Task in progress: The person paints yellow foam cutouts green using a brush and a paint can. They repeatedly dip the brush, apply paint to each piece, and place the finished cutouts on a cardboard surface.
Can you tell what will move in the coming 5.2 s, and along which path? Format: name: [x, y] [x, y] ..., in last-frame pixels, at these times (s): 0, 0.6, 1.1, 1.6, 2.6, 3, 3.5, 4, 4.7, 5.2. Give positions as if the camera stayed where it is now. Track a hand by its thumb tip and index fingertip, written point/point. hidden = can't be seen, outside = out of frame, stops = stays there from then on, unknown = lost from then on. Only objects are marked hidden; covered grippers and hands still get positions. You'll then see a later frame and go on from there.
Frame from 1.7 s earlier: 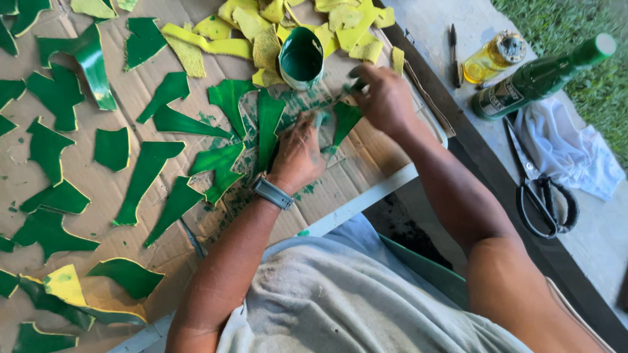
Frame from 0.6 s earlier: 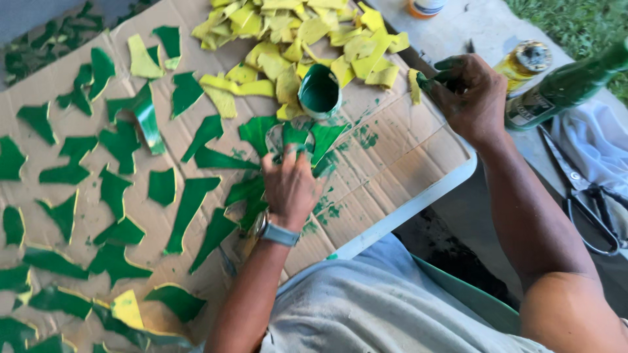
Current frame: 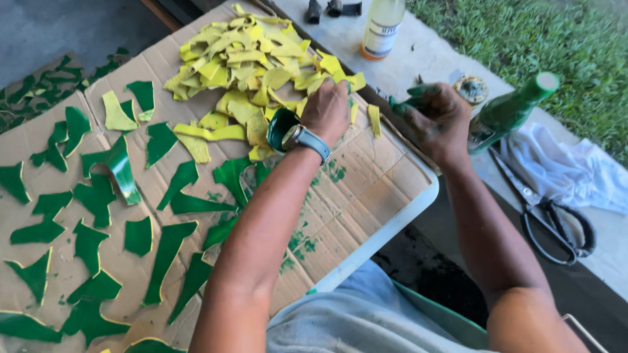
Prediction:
green paint-soaked sponge applicator: [397, 106] [393, 104] [393, 86] [393, 96] [386, 85] [367, 73] [330, 67] [347, 74] [390, 79] [403, 88]
jagged yellow foam cutout: [334, 69] [324, 46] [361, 61] [372, 122] [367, 119] [353, 108] [329, 117] [316, 129] [362, 180] [351, 99]
left hand: [343, 109]/[342, 95] [300, 56]/[301, 44] [344, 77]/[343, 68] [363, 133]/[361, 118] [357, 130]/[355, 123] [358, 119]/[361, 105] [336, 131]/[337, 122] [341, 136]/[341, 117] [367, 202]/[361, 154] [332, 90]/[334, 68]
right hand: [402, 109]/[412, 96] [396, 105]/[406, 96] [402, 85]/[408, 69] [398, 93]/[398, 87] [392, 82]/[390, 75] [369, 67]/[377, 55] [333, 66]/[344, 42] [349, 67]/[355, 48] [391, 77]/[401, 60] [404, 85]/[413, 68]

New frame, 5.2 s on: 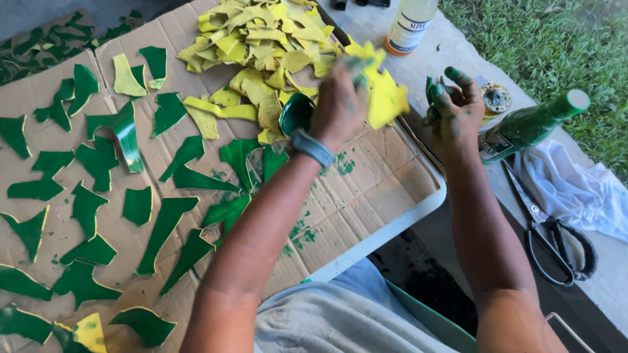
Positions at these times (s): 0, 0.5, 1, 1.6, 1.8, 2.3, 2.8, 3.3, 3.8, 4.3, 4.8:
green paint-soaked sponge applicator: [433, 92] [398, 111] [404, 104] [407, 108] [404, 111] [402, 113] [401, 116] stops
jagged yellow foam cutout: [385, 96] [328, 27] stops
pale yellow foam scrap: hidden hidden hidden hidden hidden hidden [259, 82] [226, 50] [259, 26] hidden hidden
left hand: [361, 85]/[366, 62] [265, 54]/[263, 44] [272, 53]/[273, 42] [358, 101]/[365, 85] [294, 63]/[296, 56] [242, 76]/[232, 72] [264, 95]/[249, 85] [213, 31]/[204, 19] [246, 18]/[226, 3] [302, 73]/[293, 58] [279, 22]/[277, 7]
right hand: [434, 89]/[446, 73] [402, 105]/[411, 90] [407, 101]/[416, 87] [410, 103]/[418, 89] [408, 107]/[416, 92] [407, 108]/[415, 92] [405, 109]/[413, 92] stops

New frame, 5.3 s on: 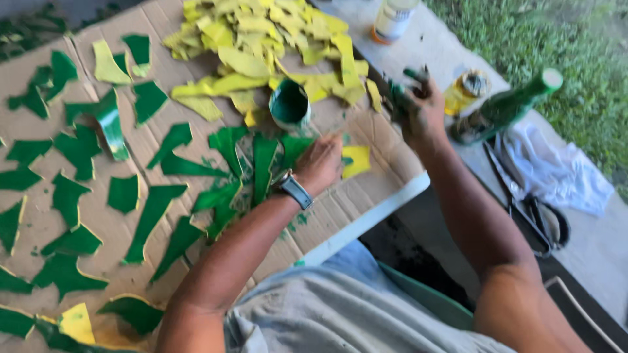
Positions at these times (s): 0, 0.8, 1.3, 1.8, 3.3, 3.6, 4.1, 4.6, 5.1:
green paint-soaked sponge applicator: [395, 93] [354, 112] [365, 104] [362, 101] [362, 94] [381, 88] [437, 63] [460, 76] [357, 113]
small squarish yellow foam cutout: [355, 160] [347, 153] [357, 170] [354, 160] [365, 137] [377, 149] [411, 134] [396, 141] [387, 150]
left hand: [341, 160]/[343, 143] [356, 189]/[344, 159] [345, 181]/[345, 168] [348, 184]/[344, 158] [366, 156]/[367, 122] [363, 157]/[370, 128] [410, 185]/[405, 152] [402, 169]/[399, 147] [378, 161]/[382, 135]
right hand: [399, 91]/[405, 75] [357, 110]/[367, 94] [370, 99]/[371, 87] [367, 98]/[370, 83] [382, 81]/[411, 49] [395, 83]/[416, 55] [444, 71]/[479, 35] [460, 89]/[498, 50] [396, 78]/[435, 35]

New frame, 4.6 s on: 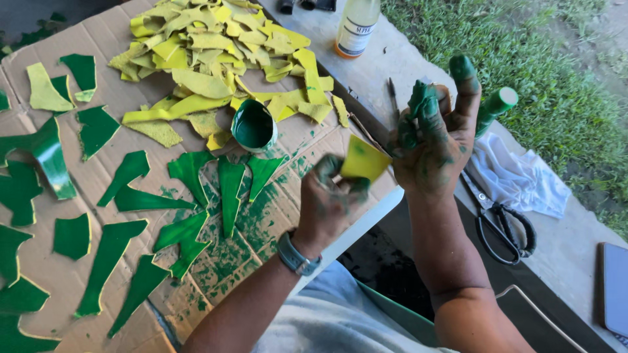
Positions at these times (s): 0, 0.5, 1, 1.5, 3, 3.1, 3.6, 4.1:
green paint-soaked sponge applicator: [419, 98] [323, 135] [375, 92] [381, 73] [364, 88] [350, 95] [301, 106] [245, 120]
small squarish yellow foam cutout: [364, 160] [356, 168] [349, 175] [360, 144] [323, 172] [327, 164] [321, 180] [318, 179]
left hand: [372, 187]/[368, 165] [348, 179]/[350, 153] [337, 183]/[341, 160] [349, 173]/[352, 150] [315, 168]/[320, 162] [316, 165]/[324, 156] [307, 177]/[312, 166] [299, 196]/[304, 182]
right hand: [421, 111]/[452, 74] [360, 101]/[393, 59] [370, 93]/[394, 62] [385, 84]/[422, 53] [368, 90]/[381, 66] [355, 103]/[367, 75] [304, 106]/[302, 99] [253, 112]/[245, 105]

